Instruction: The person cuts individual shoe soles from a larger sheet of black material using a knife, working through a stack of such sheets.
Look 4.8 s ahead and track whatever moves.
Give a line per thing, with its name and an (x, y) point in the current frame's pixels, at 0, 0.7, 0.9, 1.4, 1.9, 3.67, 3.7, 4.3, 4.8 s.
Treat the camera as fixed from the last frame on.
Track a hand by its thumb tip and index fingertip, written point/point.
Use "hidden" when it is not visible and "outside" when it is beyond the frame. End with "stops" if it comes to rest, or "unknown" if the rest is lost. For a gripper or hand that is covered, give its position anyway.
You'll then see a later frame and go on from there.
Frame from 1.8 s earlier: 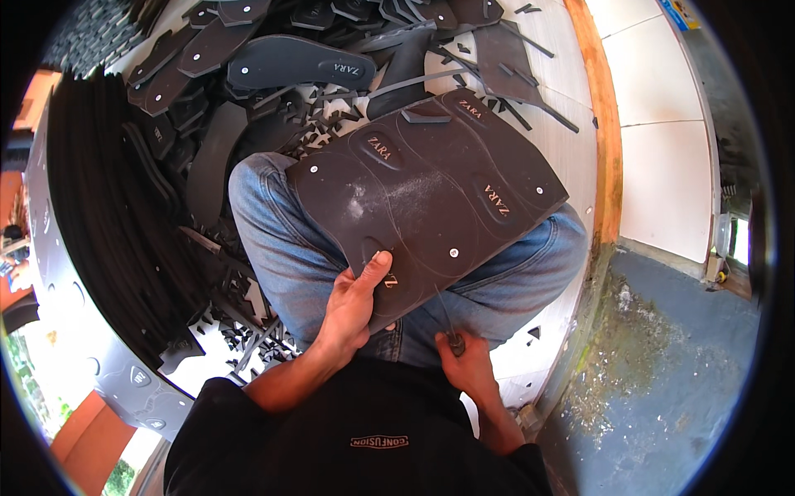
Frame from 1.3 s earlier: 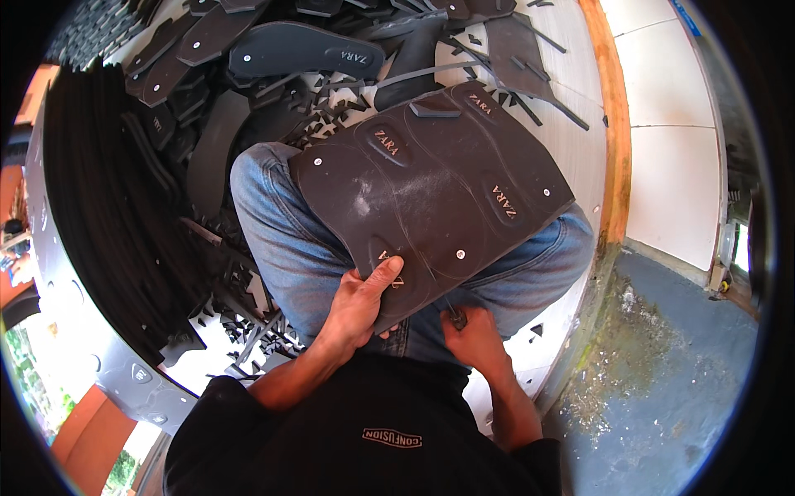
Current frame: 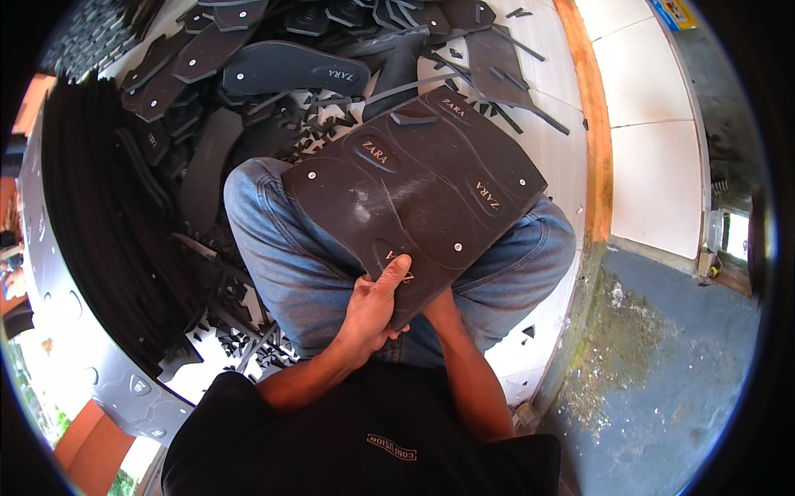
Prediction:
knife: hidden hidden hidden hidden (428, 216) (454, 269) (453, 265) (459, 289) (435, 291)
black ZARA sole sheet: (416, 196) (410, 201) (408, 201) (452, 152) stops
black ZARA shoe sole: hidden hidden hidden (341, 254) (356, 303) (374, 213) (372, 215) (345, 276) (358, 327)
left hand: (404, 254)/(409, 285) (388, 261)/(395, 290) (386, 263)/(395, 288) (367, 294)/(375, 312) (308, 208)/(326, 216) (423, 258)/(423, 256) (421, 264)/(421, 261) (316, 178)/(328, 181) (379, 238)/(381, 239)
right hand: (395, 274)/(401, 249) (401, 256)/(404, 233) (397, 249)/(400, 229) (351, 143)/(358, 149) (384, 268)/(390, 277) (448, 277)/(457, 290) (445, 273)/(454, 285) (430, 323)/(437, 336) (423, 291)/(441, 301)

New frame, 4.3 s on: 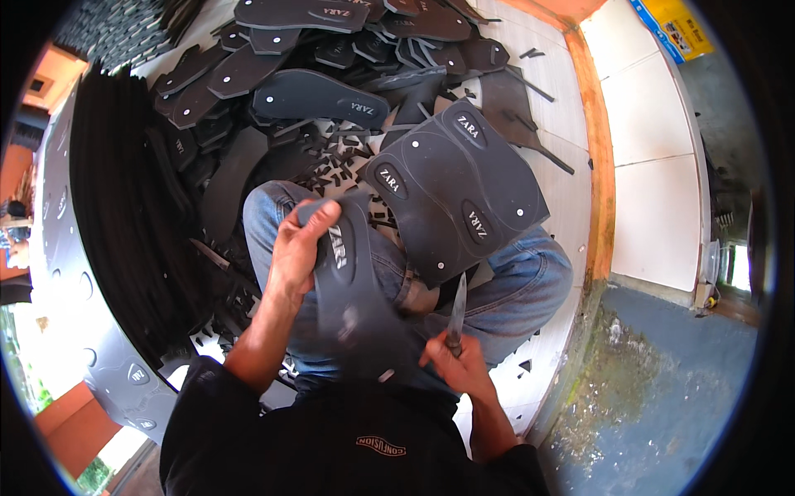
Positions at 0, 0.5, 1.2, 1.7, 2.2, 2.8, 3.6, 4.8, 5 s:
knife: (457, 316) (435, 317) (488, 301) (465, 307) (497, 275) (503, 298) (448, 334) hidden hidden
black ZARA sole sheet: (455, 188) (455, 188) (455, 188) (455, 188) (455, 188) (455, 188) (414, 222) (397, 216) (391, 220)
black ZARA shoe sole: (352, 295) (361, 337) (377, 220) (389, 240) (311, 9) (303, 10) stops
left hand: (334, 203)/(344, 206) (386, 261)/(388, 263) (417, 259)/(412, 236) (429, 289)/(425, 273) (342, 81)/(350, 80) (438, 243)/(432, 238) (393, 277)/(394, 274) (387, 288)/(389, 289) (383, 289)/(387, 291)
right hand: (428, 346)/(433, 360) (424, 316)/(440, 327) (470, 301)/(476, 320) (459, 316)/(466, 324) (474, 292)/(478, 312) (472, 310)/(473, 329) (442, 352)/(449, 363) (409, 305)/(417, 283) (410, 299)/(413, 275)

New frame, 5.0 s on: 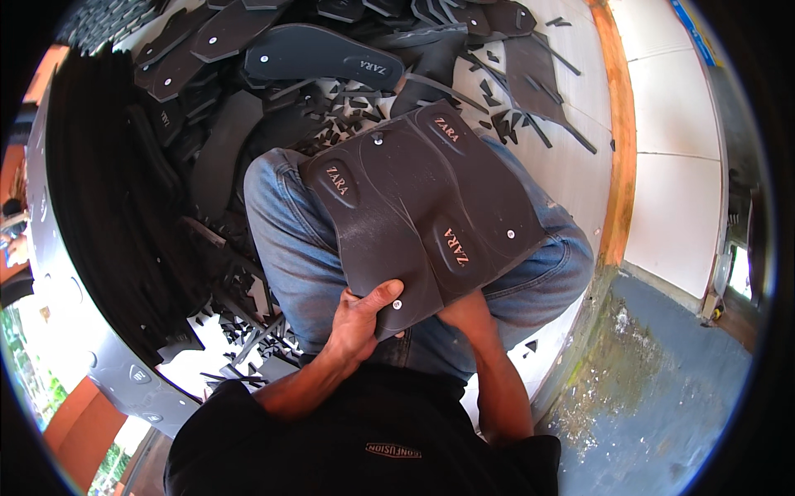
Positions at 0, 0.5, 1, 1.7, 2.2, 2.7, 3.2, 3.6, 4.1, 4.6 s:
knife: hidden hidden hidden hidden (584, 215) (475, 311) (448, 302) (473, 186) (552, 273) (487, 308)
black ZARA sole sheet: (420, 213) (413, 210) (410, 214) (451, 186) stops
black ZARA shoe sole: hidden hidden hidden (384, 254) (425, 308) (364, 307) (374, 330) (383, 328) (409, 227) (391, 253)
left hand: (399, 278)/(402, 277) (395, 279)/(401, 278) (393, 279)/(400, 279) (386, 337)/(388, 296) (344, 262)/(384, 267) (375, 240)/(377, 228) (398, 259)/(394, 262) (413, 243)/(411, 247) (466, 266)/(466, 274) (449, 302)/(446, 303)
right hand: (423, 281)/(427, 254) (425, 259)/(429, 231) (416, 251)/(419, 222) (373, 137)/(346, 146) (540, 249)/(530, 242) (456, 306)/(466, 319) (441, 305)/(455, 315) (442, 235)/(445, 253) (499, 283)/(494, 300) (478, 306)/(485, 319)

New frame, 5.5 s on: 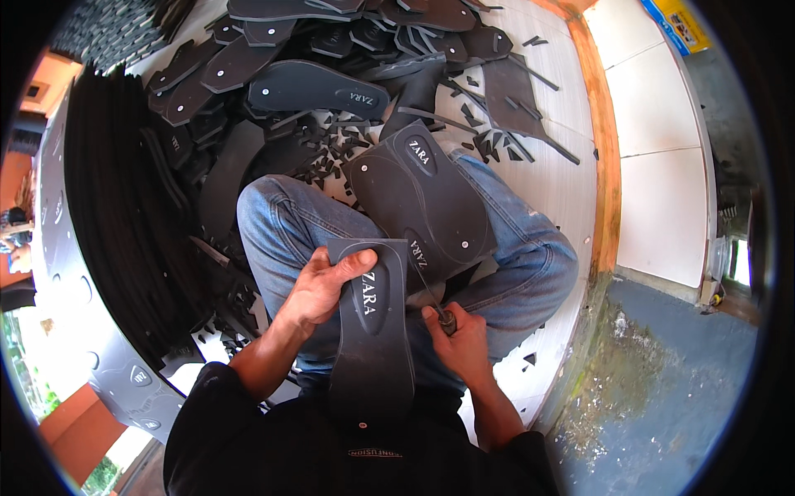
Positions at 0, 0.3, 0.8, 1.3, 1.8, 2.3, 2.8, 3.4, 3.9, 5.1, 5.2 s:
knife: (436, 305) (447, 306) (560, 207) (492, 323) (471, 308) (513, 265) (504, 232) (510, 305) (489, 307) (479, 276) (479, 273)
black ZARA sole sheet: (420, 201) (420, 201) (420, 201) (420, 201) (420, 201) (420, 201) (416, 198) (426, 191) (415, 197) (401, 211) (400, 212)
black ZARA shoe sole: (370, 335) (383, 343) (409, 293) (390, 254) (377, 265) (338, 15) (354, 72) stops
left hand: (369, 254)/(379, 252) (401, 274)/(397, 275) (381, 209)/(403, 242) (447, 288)/(445, 290) (427, 311)/(426, 299) (378, 67)/(391, 81) (403, 231)/(403, 231) (451, 226)/(455, 229) (457, 213)/(463, 229) (443, 255)/(443, 260) (443, 256)/(444, 260)
right hand: (428, 312)/(443, 327) (432, 304)/(446, 313) (517, 221)/(510, 234) (477, 318)/(488, 342) (459, 311)/(470, 320) (482, 287)/(478, 295) (473, 257)/(474, 254) (485, 317)/(491, 312) (480, 311)/(483, 307) (470, 289)/(476, 283) (468, 286)/(477, 276)

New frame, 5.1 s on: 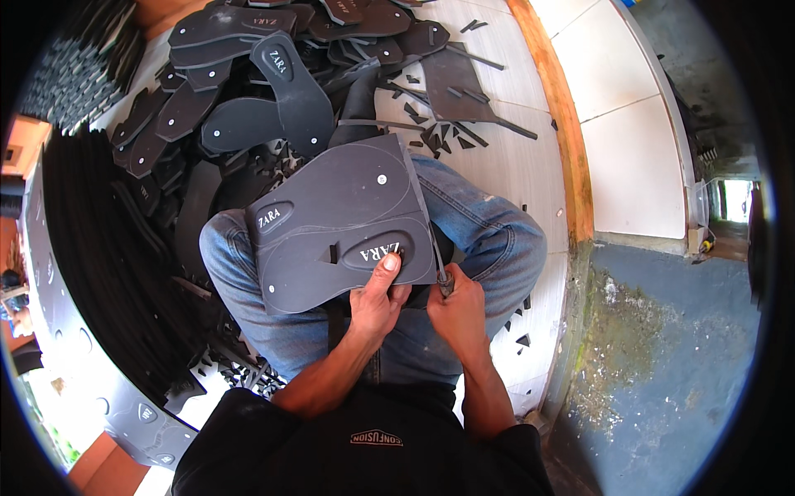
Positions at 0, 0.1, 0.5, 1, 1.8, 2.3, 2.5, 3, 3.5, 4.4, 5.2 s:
knife: (441, 270) (440, 267) (459, 230) (483, 179) (425, 311) (415, 309) (413, 312) (394, 293) hidden hidden (455, 208)
black ZARA sole sheet: (344, 223) (344, 224) (343, 232) (357, 242) (338, 223) (335, 221) (334, 224) (332, 224) (329, 226) (334, 249) (313, 193)
left hand: (392, 257)/(395, 262) (392, 258)/(396, 262) (393, 274)/(398, 275) (393, 317)/(398, 297) (337, 249)/(349, 267) (336, 251)/(349, 272) (336, 253)/(346, 277) (338, 257)/(348, 276) (338, 257)/(348, 273) (313, 292)/(327, 307) (308, 298)/(324, 295)
right hand: (434, 285)/(439, 277) (431, 282)/(439, 270) (410, 254)/(425, 242) (461, 209)/(443, 212) (429, 338)/(427, 327) (418, 329)/(421, 325) (409, 316)/(416, 321) (387, 297)/(392, 287) (352, 270)/(357, 243) (349, 223)/(344, 217) (400, 231)/(406, 237)

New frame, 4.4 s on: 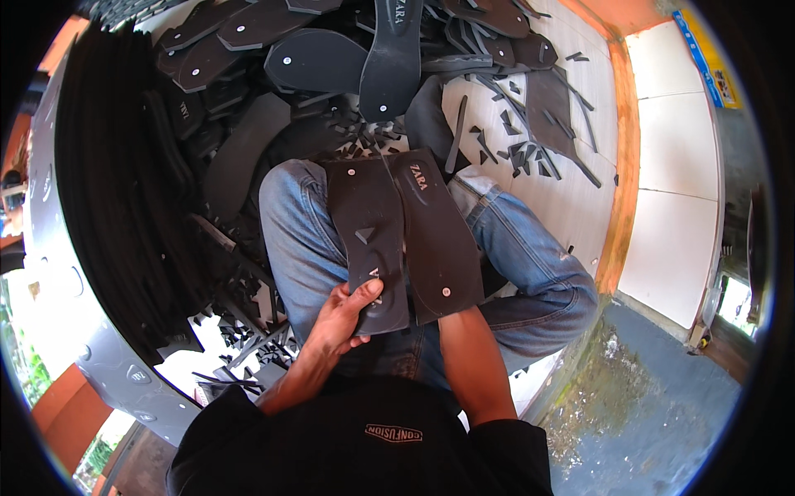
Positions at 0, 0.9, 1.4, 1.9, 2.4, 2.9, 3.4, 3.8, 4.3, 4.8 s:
knife: hidden (554, 251) (521, 320) (509, 308) (578, 247) (513, 240) (461, 330) (464, 285) (515, 234) (518, 302)
black ZARA sole sheet: (410, 242) (406, 175) stops
black ZARA shoe sole: hidden (384, 245) (459, 225) (455, 232) (427, 262) (417, 343) (409, 343) (416, 352) (424, 345) (429, 242)
left hand: (375, 282)/(379, 299) (371, 289)/(384, 288) (498, 243)/(499, 254) (491, 254)/(491, 262) (469, 300)/(473, 297) (444, 252)/(448, 259) (425, 268)/(423, 265) (434, 278)/(432, 277) (450, 265)/(451, 279) (456, 278)/(455, 283)
right hand: (421, 214)/(413, 203) (498, 254)/(498, 260) (509, 306)/(512, 332) (500, 304)/(501, 324) (538, 253)/(520, 264) (482, 280)/(474, 279) (448, 328)/(458, 340) (448, 292)/(459, 291) (485, 273)/(482, 283) (491, 304)/(491, 322)

